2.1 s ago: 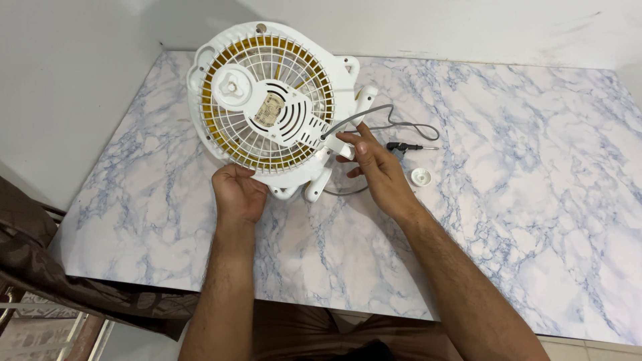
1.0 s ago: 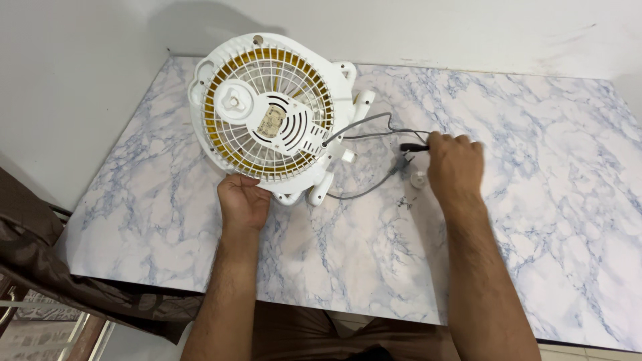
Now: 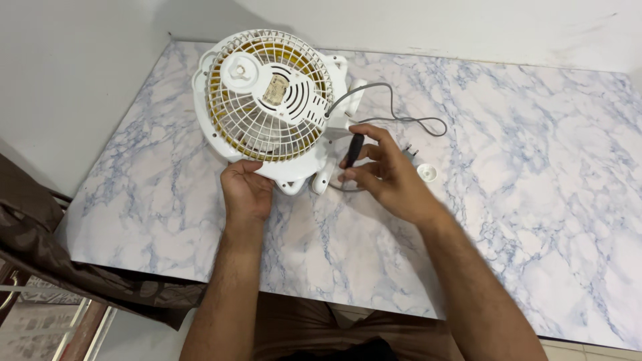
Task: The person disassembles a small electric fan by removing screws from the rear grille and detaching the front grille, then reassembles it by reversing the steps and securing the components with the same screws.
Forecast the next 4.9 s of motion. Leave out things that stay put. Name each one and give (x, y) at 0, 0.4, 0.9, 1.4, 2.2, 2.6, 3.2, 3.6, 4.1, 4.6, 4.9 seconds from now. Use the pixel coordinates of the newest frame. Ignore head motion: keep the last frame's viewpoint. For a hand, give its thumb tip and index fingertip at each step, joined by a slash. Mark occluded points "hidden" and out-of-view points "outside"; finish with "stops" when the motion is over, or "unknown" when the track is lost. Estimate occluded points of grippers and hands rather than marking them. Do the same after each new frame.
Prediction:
black-handled screwdriver: (350, 158) (337, 162) (330, 165) (329, 167) (327, 163) (327, 164) stops
right hand: (351, 175)/(350, 132) (339, 170)/(345, 144) (326, 177)/(335, 149) (326, 175)/(330, 154) (330, 164)/(325, 144) (330, 163)/(322, 146) (323, 170)/(316, 152) (325, 166)/(319, 154) (326, 168)/(314, 146) (321, 170)/(315, 150) (328, 170)/(312, 159)

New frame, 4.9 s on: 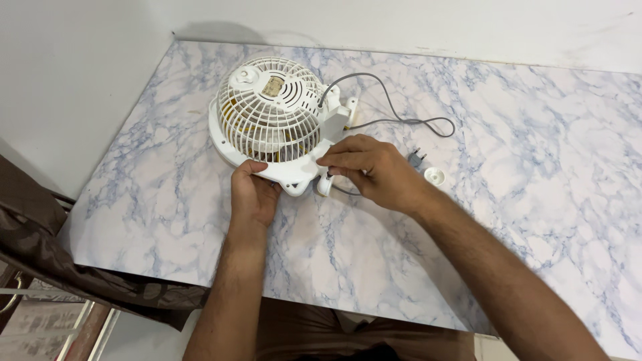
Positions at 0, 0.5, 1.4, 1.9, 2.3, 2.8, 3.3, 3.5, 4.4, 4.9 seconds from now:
black-handled screwdriver: (329, 171) hidden hidden hidden (333, 160) stops
left hand: (261, 164)/(269, 146) (263, 166)/(268, 146) (274, 168)/(235, 149) (272, 166)/(232, 138) (287, 149)/(285, 128) (306, 160)/(313, 150) (332, 177)/(322, 156) (332, 179)/(319, 153) (331, 174)/(328, 160) (333, 174)/(329, 161)
right hand: (335, 175)/(319, 164) (326, 177)/(320, 160) (336, 172)/(314, 160) (335, 176)/(320, 160) (341, 177)/(320, 161) (337, 175)/(325, 156) (339, 174)/(324, 157) (338, 171)/(320, 155) (337, 167)/(324, 151) (337, 168)/(324, 150)

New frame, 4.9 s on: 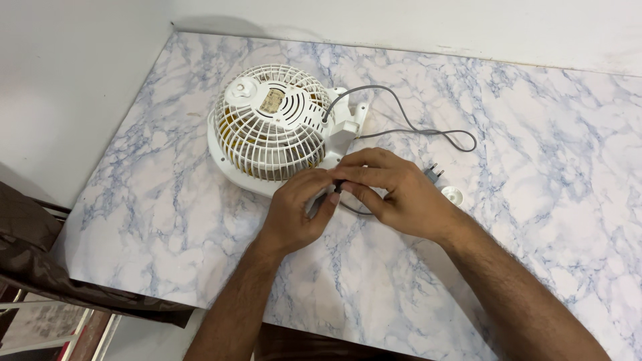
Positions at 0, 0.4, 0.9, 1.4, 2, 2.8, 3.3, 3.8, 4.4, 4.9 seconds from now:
white and yellow electric fan: (274, 131) (275, 132) (274, 133) (274, 135) (277, 134) (275, 133) (275, 133) (276, 130) (309, 102) (363, 115)
black-handled screwdriver: (338, 188) (339, 187) (339, 186) (344, 184) (347, 185) (427, 154) (436, 159) (448, 166) stops
left hand: (341, 196)/(336, 182) (343, 196)/(338, 182) (341, 198)/(337, 187) (343, 199)/(338, 191) (342, 202)/(330, 187) (320, 181)/(314, 189) (245, 164)/(207, 161) (271, 179)/(250, 159) (300, 169)/(267, 125) (307, 172)/(281, 133)
right hand: (345, 192)/(332, 173) (345, 193)/(332, 172) (345, 195)/(332, 171) (344, 196)/(338, 169) (348, 196)/(336, 172) (442, 158)/(426, 150) (388, 170)/(385, 153) (360, 157)/(370, 114) (376, 139)/(380, 118) (435, 149)/(376, 118)

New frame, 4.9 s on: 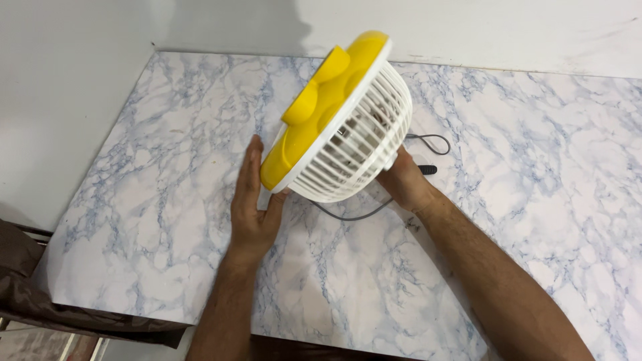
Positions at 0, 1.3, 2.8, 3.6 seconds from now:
white and yellow electric fan: (336, 125) (277, 97) (217, 98) (232, 106)
left hand: (286, 184)/(257, 147) (258, 175)/(238, 150) (230, 168)/(212, 151) (231, 169)/(224, 153)
right hand: (409, 155)/(353, 126) (351, 146)/(354, 111) (326, 179)/(318, 176) (421, 202)/(413, 198)

